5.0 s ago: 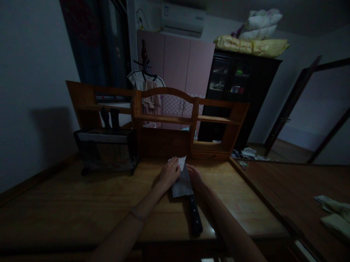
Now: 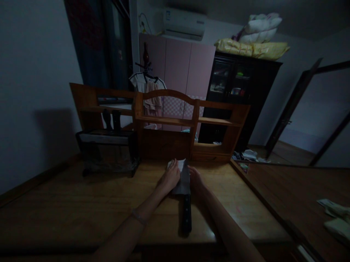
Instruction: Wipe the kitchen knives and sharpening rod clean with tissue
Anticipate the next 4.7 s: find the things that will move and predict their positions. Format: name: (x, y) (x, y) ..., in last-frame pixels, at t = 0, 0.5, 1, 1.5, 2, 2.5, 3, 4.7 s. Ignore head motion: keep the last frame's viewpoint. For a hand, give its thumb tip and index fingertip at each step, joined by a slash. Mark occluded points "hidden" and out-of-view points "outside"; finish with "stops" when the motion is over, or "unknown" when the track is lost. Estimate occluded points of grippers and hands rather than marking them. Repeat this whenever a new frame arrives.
black-handled cleaver: hidden (184, 188) (185, 189) (192, 173) (192, 171) (192, 175) hidden (192, 183)
white tissue: (177, 165) (189, 165) (188, 162) (193, 170) (195, 175) (190, 164) (185, 162) (201, 166)
left hand: (179, 169)/(179, 162) (190, 175)/(195, 168) (190, 173)/(195, 165) (193, 179)/(199, 174) (192, 177)/(197, 181) (187, 170)/(191, 164) (184, 168)/(186, 162) (201, 178)/(208, 169)

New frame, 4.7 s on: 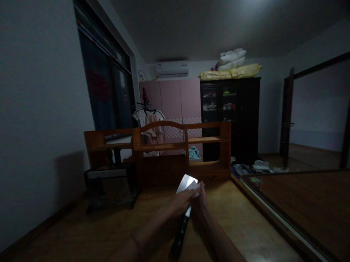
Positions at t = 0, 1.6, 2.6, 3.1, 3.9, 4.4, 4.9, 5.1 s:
black-handled cleaver: (188, 207) (169, 192) (166, 202) (167, 207) (167, 206) (171, 209) (173, 212) (174, 213)
white tissue: (193, 187) (194, 185) (163, 192) (159, 192) (172, 186) (178, 187) (176, 182) (181, 181)
left hand: (194, 200)/(200, 189) (169, 189)/(169, 190) (162, 188)/(170, 187) (161, 189)/(169, 189) (164, 189)/(169, 190) (171, 192)/(169, 195) (173, 193)/(175, 195) (174, 194)/(177, 196)
right hand: (199, 183)/(191, 186) (200, 181)/(190, 180) (170, 196)/(165, 186) (157, 208)/(155, 192) (175, 191)/(171, 184) (178, 191)/(174, 185) (178, 192)/(172, 182) (183, 189)/(178, 179)

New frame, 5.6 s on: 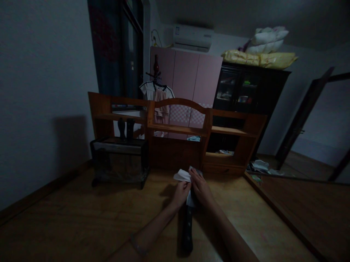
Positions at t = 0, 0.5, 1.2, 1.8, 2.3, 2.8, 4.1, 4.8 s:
white tissue: (183, 176) (190, 175) (193, 172) (195, 171) (193, 173) (195, 173) (196, 176) (196, 177)
right hand: (193, 180)/(188, 172) (199, 177)/(196, 174) (200, 179)/(196, 168) (201, 177)/(197, 174) (193, 181)/(189, 175) (195, 182)/(190, 172) (191, 181)/(191, 170) (190, 182)/(190, 174)

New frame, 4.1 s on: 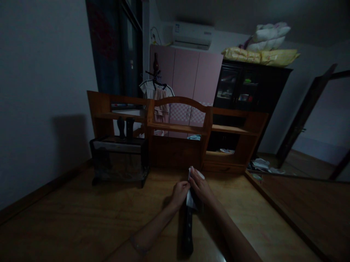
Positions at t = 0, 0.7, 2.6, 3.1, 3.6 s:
right hand: (191, 180)/(191, 169) (190, 181)/(190, 173) (187, 185)/(185, 175) (189, 181)/(187, 175) (186, 184)/(183, 175)

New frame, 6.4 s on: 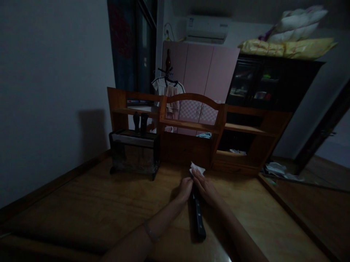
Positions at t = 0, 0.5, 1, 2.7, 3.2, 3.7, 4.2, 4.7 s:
black-handled cleaver: (196, 196) hidden hidden (193, 187) stops
white tissue: (197, 170) (203, 172) (196, 171) hidden (192, 174) (203, 175) (204, 173) (201, 172)

